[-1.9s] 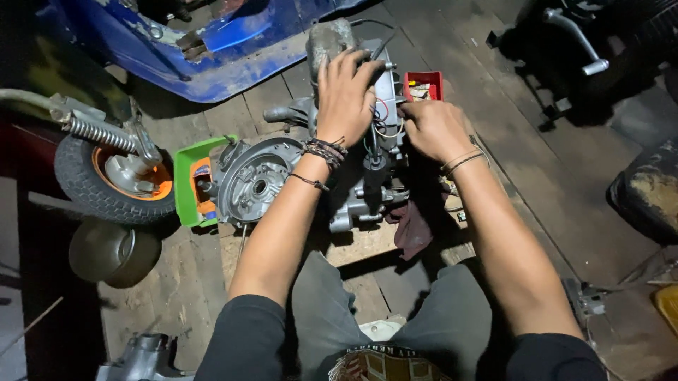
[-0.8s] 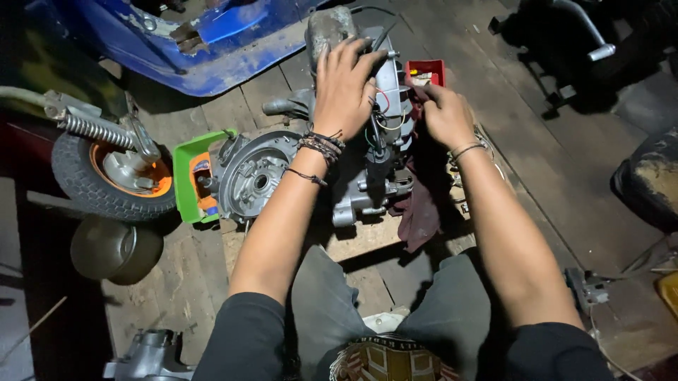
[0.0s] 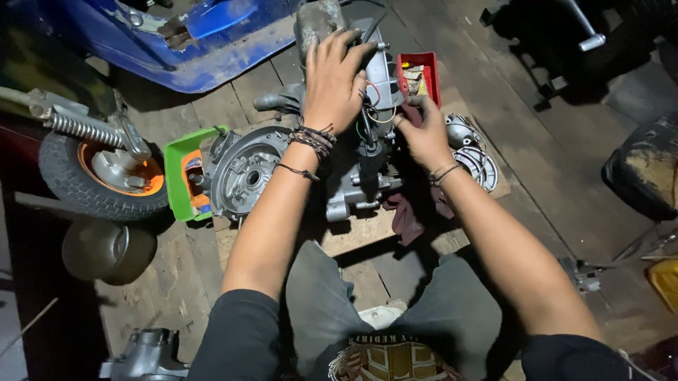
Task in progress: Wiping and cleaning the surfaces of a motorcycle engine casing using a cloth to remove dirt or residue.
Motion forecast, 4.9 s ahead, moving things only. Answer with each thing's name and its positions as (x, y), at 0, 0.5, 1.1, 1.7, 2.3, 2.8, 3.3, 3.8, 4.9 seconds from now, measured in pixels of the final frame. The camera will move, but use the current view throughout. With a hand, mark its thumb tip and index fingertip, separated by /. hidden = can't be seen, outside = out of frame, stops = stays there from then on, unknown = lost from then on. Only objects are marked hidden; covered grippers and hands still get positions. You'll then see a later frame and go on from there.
right hand: (398, 120)/(406, 105) (439, 110)/(430, 97) (411, 149)/(404, 110) (435, 130)/(434, 93) (409, 152)/(402, 113) (426, 137)/(399, 123) (415, 149)/(400, 140) (411, 128)/(401, 96) (401, 129)/(397, 108)

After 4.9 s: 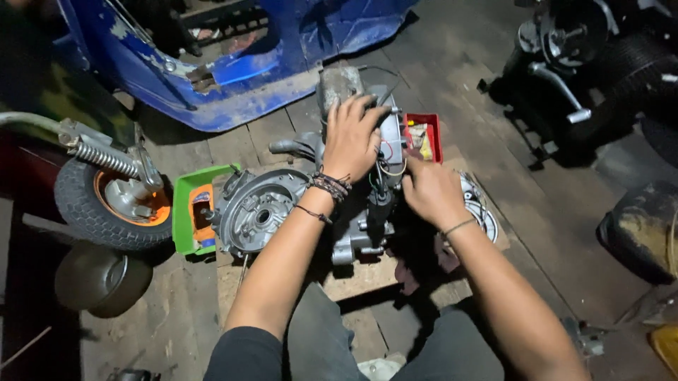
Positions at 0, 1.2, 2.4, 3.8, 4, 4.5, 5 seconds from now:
maroon cleaning cloth: (420, 254) (425, 254) (423, 257) (422, 236) (423, 228) (422, 230) (419, 248)
right hand: (408, 181)/(404, 161) (412, 178)/(407, 162) (418, 194)/(416, 173) (427, 158)/(419, 153) (439, 141)/(447, 126) (431, 153)/(426, 145) (416, 178)/(409, 159)

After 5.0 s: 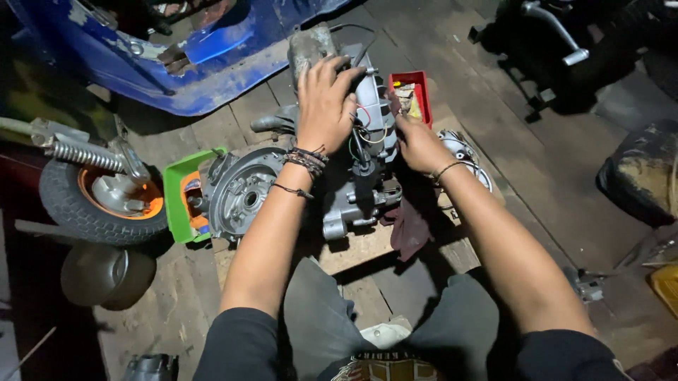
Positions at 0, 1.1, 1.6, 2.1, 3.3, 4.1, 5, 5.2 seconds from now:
maroon cleaning cloth: (411, 214) (365, 209) (363, 221) (370, 217) (389, 213) stops
left hand: (350, 97)/(357, 68) (351, 91)/(358, 64) (349, 97)/(357, 72) (361, 97)/(360, 71) (360, 95)/(362, 77) (398, 111)/(396, 69) (387, 99)/(374, 74) (389, 97)/(384, 84)
right hand: (403, 142)/(395, 122) (417, 92)/(414, 77) (364, 132)/(367, 89) (374, 130)/(370, 100) (365, 147)/(379, 72) (360, 159)/(362, 79) (361, 161)/(350, 98) (360, 172)/(356, 105)

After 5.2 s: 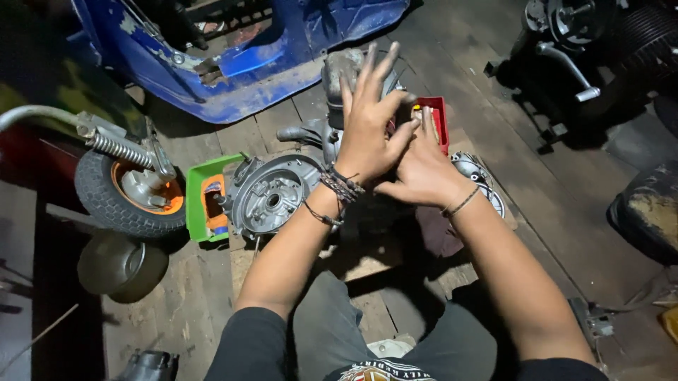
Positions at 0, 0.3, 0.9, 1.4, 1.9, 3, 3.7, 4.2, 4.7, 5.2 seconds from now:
left hand: (416, 122)/(412, 110) (420, 137)/(402, 96) (420, 134)/(402, 90) (403, 134)/(397, 77) (412, 120)/(382, 62) (399, 130)/(415, 81) (430, 142)/(421, 129) (431, 158)/(435, 128) (440, 174)/(451, 130) (432, 157)/(437, 128)
right hand: (381, 190)/(382, 127) (370, 184)/(370, 120) (369, 186)/(365, 113) (491, 107)/(433, 68) (456, 102)/(434, 64) (387, 119)/(418, 84) (395, 115)/(443, 53) (393, 110)/(438, 109) (392, 142)/(416, 143) (389, 153)/(421, 143)

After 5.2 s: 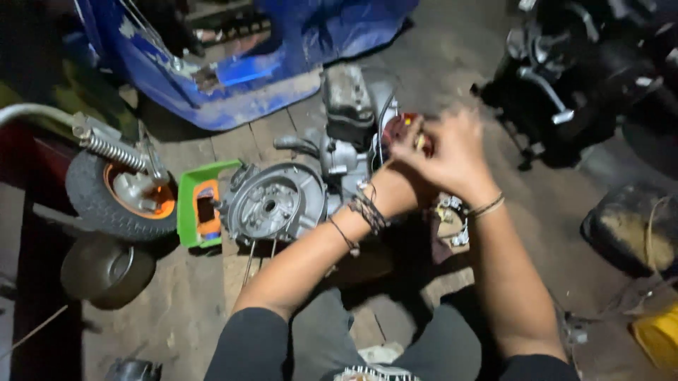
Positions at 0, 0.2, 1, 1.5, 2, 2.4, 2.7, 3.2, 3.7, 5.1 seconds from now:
maroon cleaning cloth: (434, 228) (434, 228) (434, 228) (418, 211) (435, 190) (415, 215) (416, 226) (411, 227) (417, 221) (421, 218)
grey motorcycle engine with wires: (362, 164) (362, 164) (364, 192) (364, 169) (374, 162) (367, 169) (370, 169) (361, 168) (367, 165) (370, 161)
left hand: (436, 161)/(443, 133) (433, 166)/(443, 126) (393, 156)/(377, 104) (333, 104)/(325, 89) (347, 96)/(341, 81) (376, 109)/(369, 99) (379, 109)/(375, 103) (372, 113)/(368, 110) (385, 131)/(377, 115) (366, 124)/(363, 102)
right hand: (396, 155)/(426, 147) (386, 155)/(396, 144) (426, 133)/(429, 129) (402, 134)/(423, 139) (442, 94)/(447, 100) (397, 119)/(407, 113) (392, 123)/(418, 99) (385, 141)/(403, 103) (387, 124)/(406, 104) (423, 126)/(427, 121)

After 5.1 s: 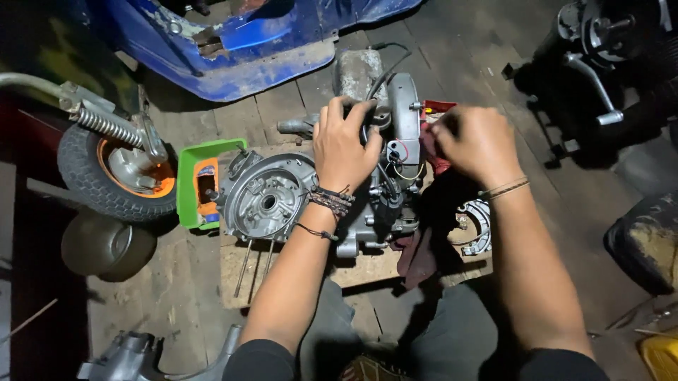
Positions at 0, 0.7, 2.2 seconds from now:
maroon cleaning cloth: (426, 222) (431, 207) (424, 213)
right hand: (441, 135)/(446, 128) (422, 95)/(425, 83) (403, 117)/(412, 106)

